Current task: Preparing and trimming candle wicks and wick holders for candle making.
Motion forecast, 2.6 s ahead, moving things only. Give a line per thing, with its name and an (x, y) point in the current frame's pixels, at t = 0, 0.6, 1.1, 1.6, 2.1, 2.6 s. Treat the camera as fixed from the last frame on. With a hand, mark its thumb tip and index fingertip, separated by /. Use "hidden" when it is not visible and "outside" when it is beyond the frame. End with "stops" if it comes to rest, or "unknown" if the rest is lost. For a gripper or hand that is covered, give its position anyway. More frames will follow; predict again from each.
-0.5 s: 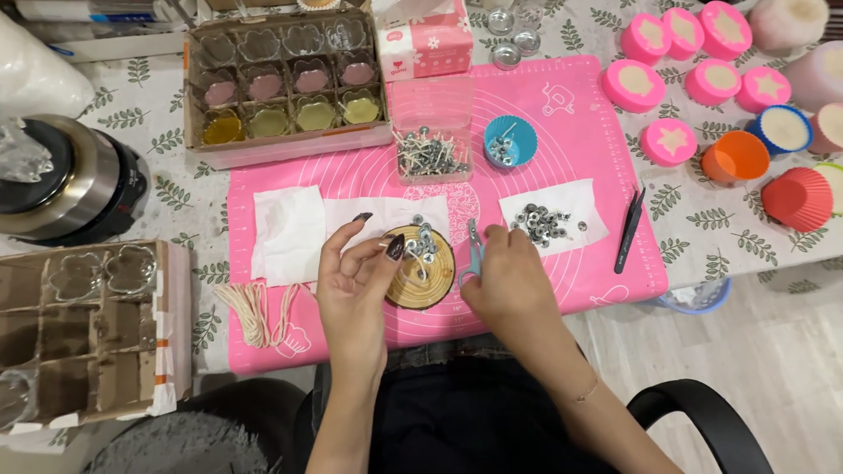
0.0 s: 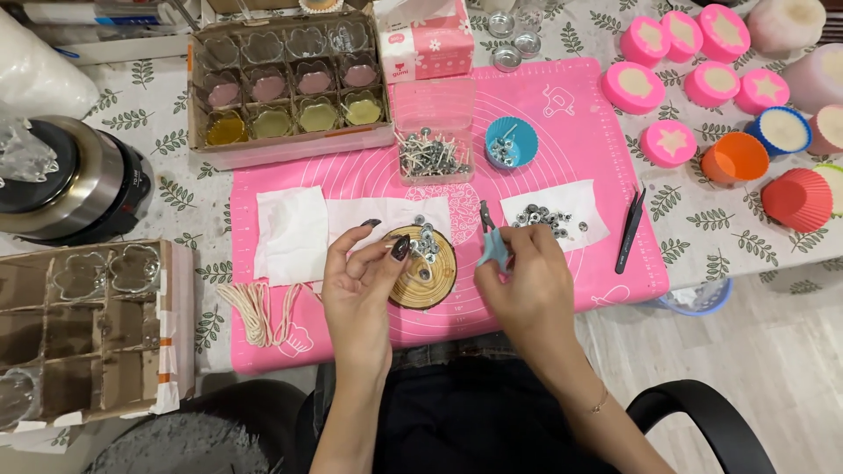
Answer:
small light-blue scissors: (491, 244) (463, 286) (422, 288) (417, 291) (422, 291) (482, 252)
white wick with metal holder: (391, 245) (379, 238) (380, 235) (386, 236) (378, 234) (398, 129)
left hand: (393, 255)/(371, 228) (382, 249)/(359, 230) (385, 245)/(356, 231) (389, 249)/(353, 231) (379, 244)/(347, 228) (395, 138)/(392, 126)
right hand: (489, 260)/(500, 237) (469, 279)/(444, 276) (433, 267)/(406, 295) (426, 274)/(402, 292) (414, 303)/(393, 296) (479, 277)/(485, 246)

